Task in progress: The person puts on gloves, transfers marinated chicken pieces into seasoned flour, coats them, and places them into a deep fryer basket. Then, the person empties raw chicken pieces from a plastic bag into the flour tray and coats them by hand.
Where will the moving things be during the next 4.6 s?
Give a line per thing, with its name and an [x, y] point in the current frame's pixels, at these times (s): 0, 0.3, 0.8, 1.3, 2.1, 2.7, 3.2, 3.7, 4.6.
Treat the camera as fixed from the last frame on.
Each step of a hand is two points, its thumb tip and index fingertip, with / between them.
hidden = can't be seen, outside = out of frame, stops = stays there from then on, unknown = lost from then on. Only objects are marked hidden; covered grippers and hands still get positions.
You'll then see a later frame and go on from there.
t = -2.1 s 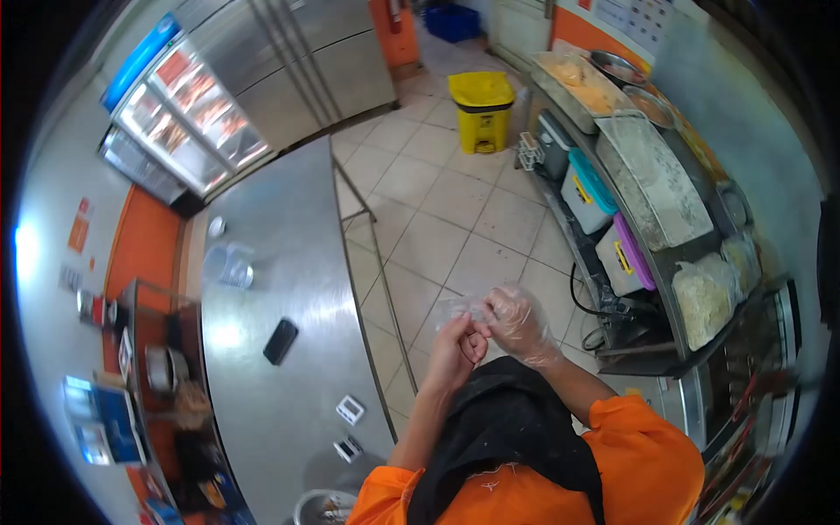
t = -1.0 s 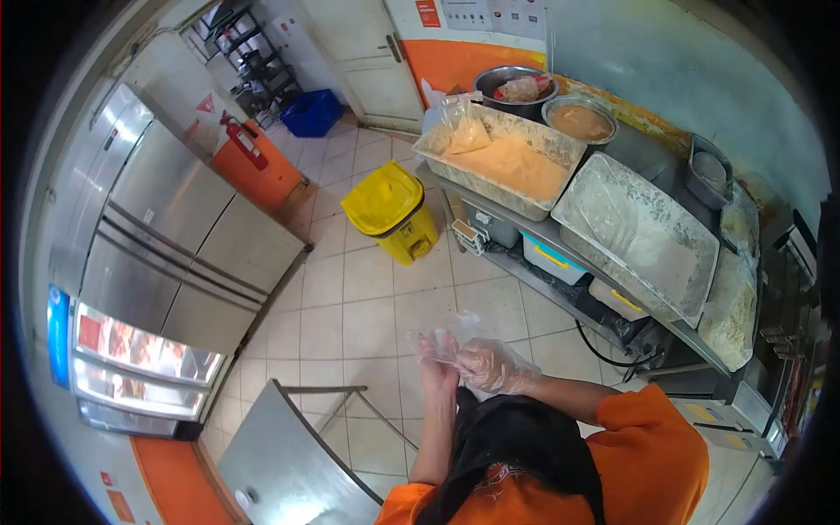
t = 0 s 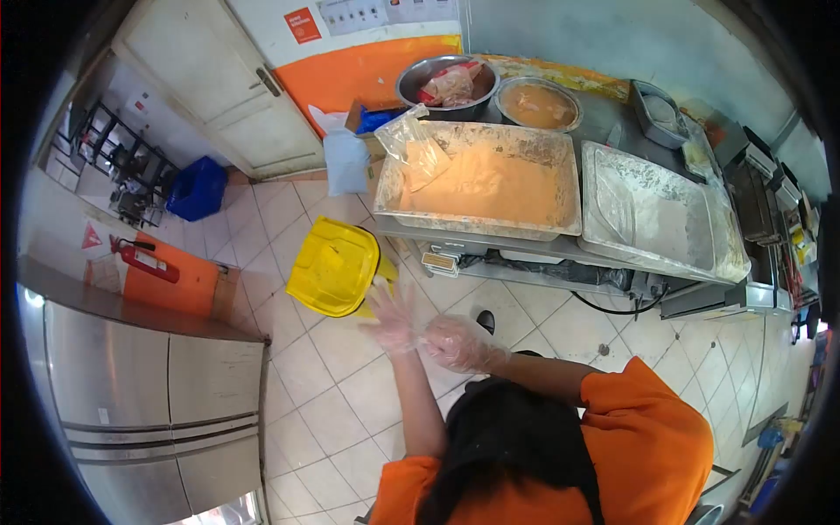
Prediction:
round metal strainer: [538, 105] [538, 105] [538, 105] [538, 105] [536, 107] [539, 106] [551, 92] [539, 78] [527, 76]
marinated chicken pieces: [537, 108] [537, 108] [537, 108] [537, 108] [537, 108] [541, 108] [546, 91] [539, 79] [525, 78]
left hand: [353, 324]/[363, 289] [392, 229]/[448, 200] [487, 157]/[534, 177] [371, 149]/[368, 154] [391, 180]/[387, 191] [389, 185]/[384, 192] [389, 183]/[387, 191] [388, 180]/[385, 189] [390, 206]/[390, 207]
right hand: [425, 349]/[427, 343] [448, 273]/[443, 291] [421, 228]/[418, 240] [569, 95]/[571, 100] [565, 105]/[573, 106] [577, 122]/[578, 113] [579, 105]/[579, 109] [545, 98]/[552, 95] [533, 93]/[541, 90]

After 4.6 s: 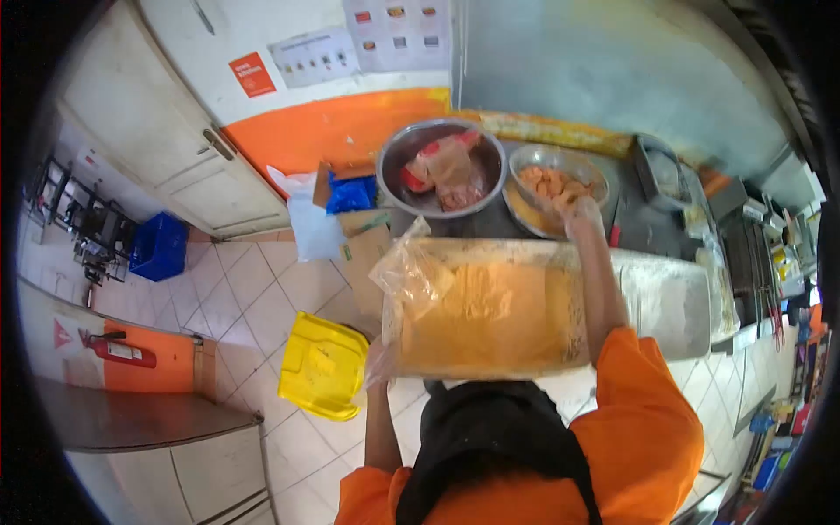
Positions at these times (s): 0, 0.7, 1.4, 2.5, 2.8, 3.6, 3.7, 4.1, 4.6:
round metal strainer: [556, 182] [600, 137] [644, 86] [591, 163] [579, 185] [559, 300] [573, 291] [570, 300] [591, 209]
marinated chicken pieces: [554, 186] [594, 140] [637, 88] [589, 165] [577, 191] [514, 314] [522, 317] [510, 327] [510, 327]
left hand: [397, 354]/[396, 349] [398, 343]/[396, 338] [394, 341]/[399, 334] [395, 343]/[395, 341] [397, 344]/[395, 343] [394, 338]/[394, 337] [394, 338]/[396, 337] [397, 339]/[399, 338] [399, 334]/[370, 318]
right hand: [563, 209]/[569, 198] [628, 161]/[620, 157] [679, 131]/[669, 124] [625, 195]/[621, 195] [614, 215]/[612, 213] [549, 253]/[550, 245] [566, 247]/[567, 240] [542, 250]/[547, 244] [628, 180]/[631, 177]

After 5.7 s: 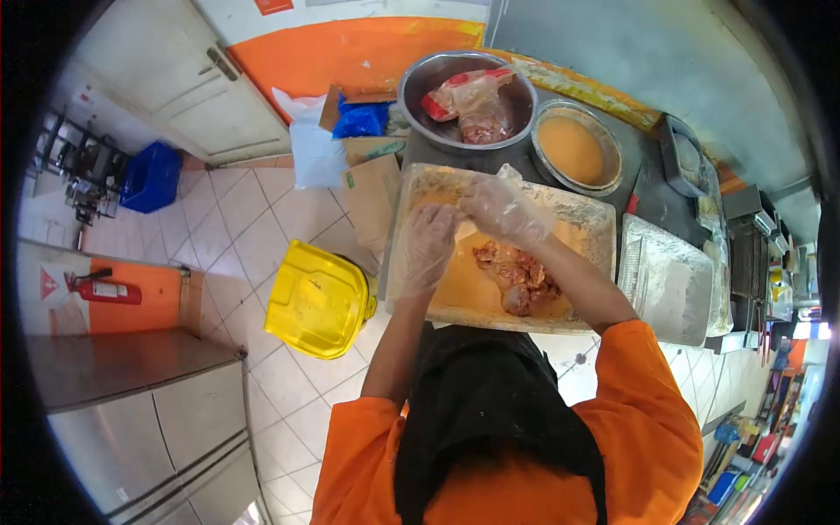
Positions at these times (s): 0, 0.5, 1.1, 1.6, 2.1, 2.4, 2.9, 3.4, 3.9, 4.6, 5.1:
clear plastic bag of seasoned flour: [458, 214] [507, 233] [544, 232] [548, 235] [529, 231] [508, 238] [475, 242] [445, 242] [461, 236] [456, 217] [467, 208]
left hand: [455, 226]/[452, 212] [468, 246]/[467, 227] [557, 229]/[562, 202] [561, 232]/[568, 210] [520, 228]/[525, 207] [469, 239]/[467, 218] [444, 256]/[438, 251] [440, 257]/[436, 251] [439, 249]/[438, 237] [450, 202]/[448, 205] [461, 205]/[445, 187]
right hand: [469, 211]/[471, 211] [554, 211]/[556, 206] [595, 252]/[590, 250] [577, 254]/[574, 253] [581, 247]/[581, 249] [573, 235]/[575, 228] [509, 220]/[509, 222] [447, 231]/[441, 229] [495, 218]/[488, 207] [548, 230]/[555, 227] [514, 259]/[515, 249]

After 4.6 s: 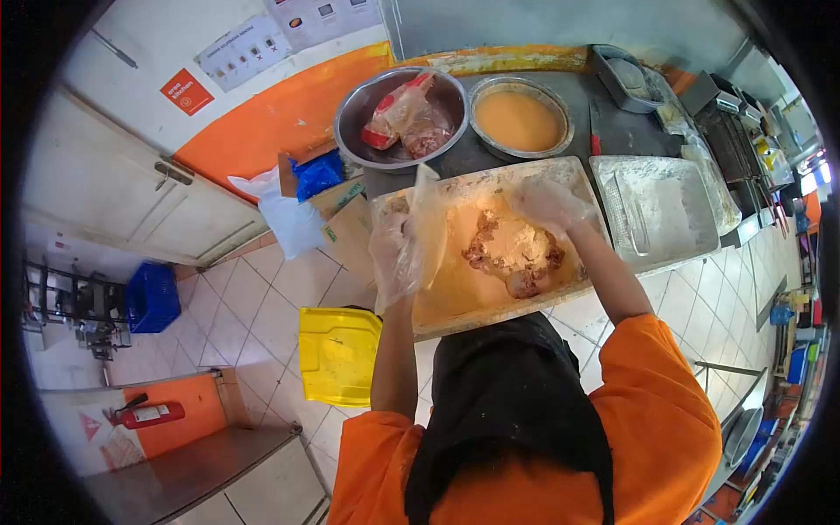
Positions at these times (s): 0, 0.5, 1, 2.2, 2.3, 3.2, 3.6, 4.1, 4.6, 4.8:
left hand: [411, 223]/[411, 227] [419, 223]/[399, 213] [479, 208]/[467, 223] [468, 204]/[473, 212] [470, 201]/[478, 207] [475, 211]/[471, 217] [477, 250]/[463, 251] [514, 226]/[498, 224] [482, 202]/[474, 214] [491, 244]/[474, 233]
right hand: [518, 207]/[524, 201] [501, 247]/[499, 237] [518, 225]/[510, 214] [505, 196]/[504, 195] [501, 206]/[495, 199] [507, 214]/[503, 203] [560, 242]/[547, 229] [537, 242]/[527, 235] [503, 208]/[493, 202] [515, 217]/[503, 216]

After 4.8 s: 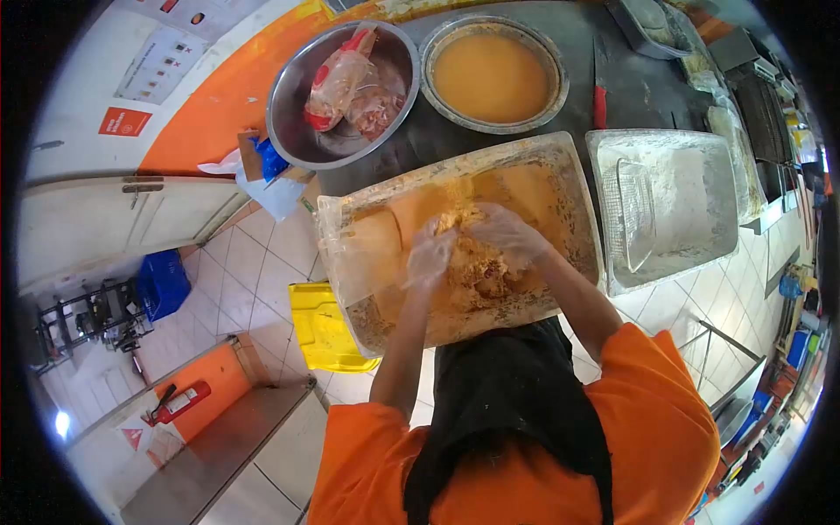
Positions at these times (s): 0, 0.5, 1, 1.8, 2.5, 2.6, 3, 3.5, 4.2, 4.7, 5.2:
left hand: [454, 245]/[436, 227] [457, 265]/[442, 251] [444, 256]/[424, 225] [448, 258]/[434, 231] [439, 240]/[439, 222] [438, 253]/[433, 228] [451, 225]/[446, 203] [435, 217]/[425, 189] [432, 280]/[445, 256] [473, 242]/[470, 240] [427, 222]/[417, 215]
right hand: [475, 228]/[463, 219] [495, 222]/[492, 218] [516, 197]/[512, 194] [476, 245]/[483, 228] [488, 242]/[486, 209] [510, 245]/[502, 215] [490, 192]/[488, 193] [498, 173]/[496, 178] [510, 237]/[507, 233] [485, 254]/[483, 238] [521, 215]/[523, 192]

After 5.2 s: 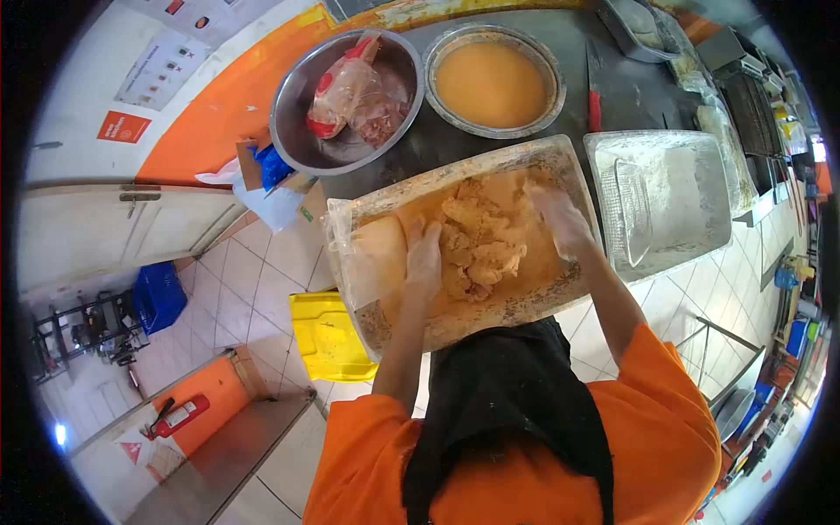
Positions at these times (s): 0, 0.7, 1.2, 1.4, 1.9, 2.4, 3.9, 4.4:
marinated chicken pieces: [479, 243] [484, 247] [474, 248] [479, 264] [474, 237] [481, 243] [479, 243] [465, 261]
left hand: [435, 225]/[423, 219] [431, 244]/[428, 251] [462, 261]/[467, 237] [448, 286]/[441, 261] [476, 268]/[453, 234] [435, 203]/[439, 220] [462, 255]/[443, 223] [438, 251]/[425, 227]
right hand: [527, 215]/[527, 193] [518, 200]/[527, 197] [492, 236]/[482, 223] [526, 237]/[531, 222] [497, 242]/[485, 223] [456, 192]/[465, 197] [521, 266]/[514, 248] [472, 230]/[473, 219]

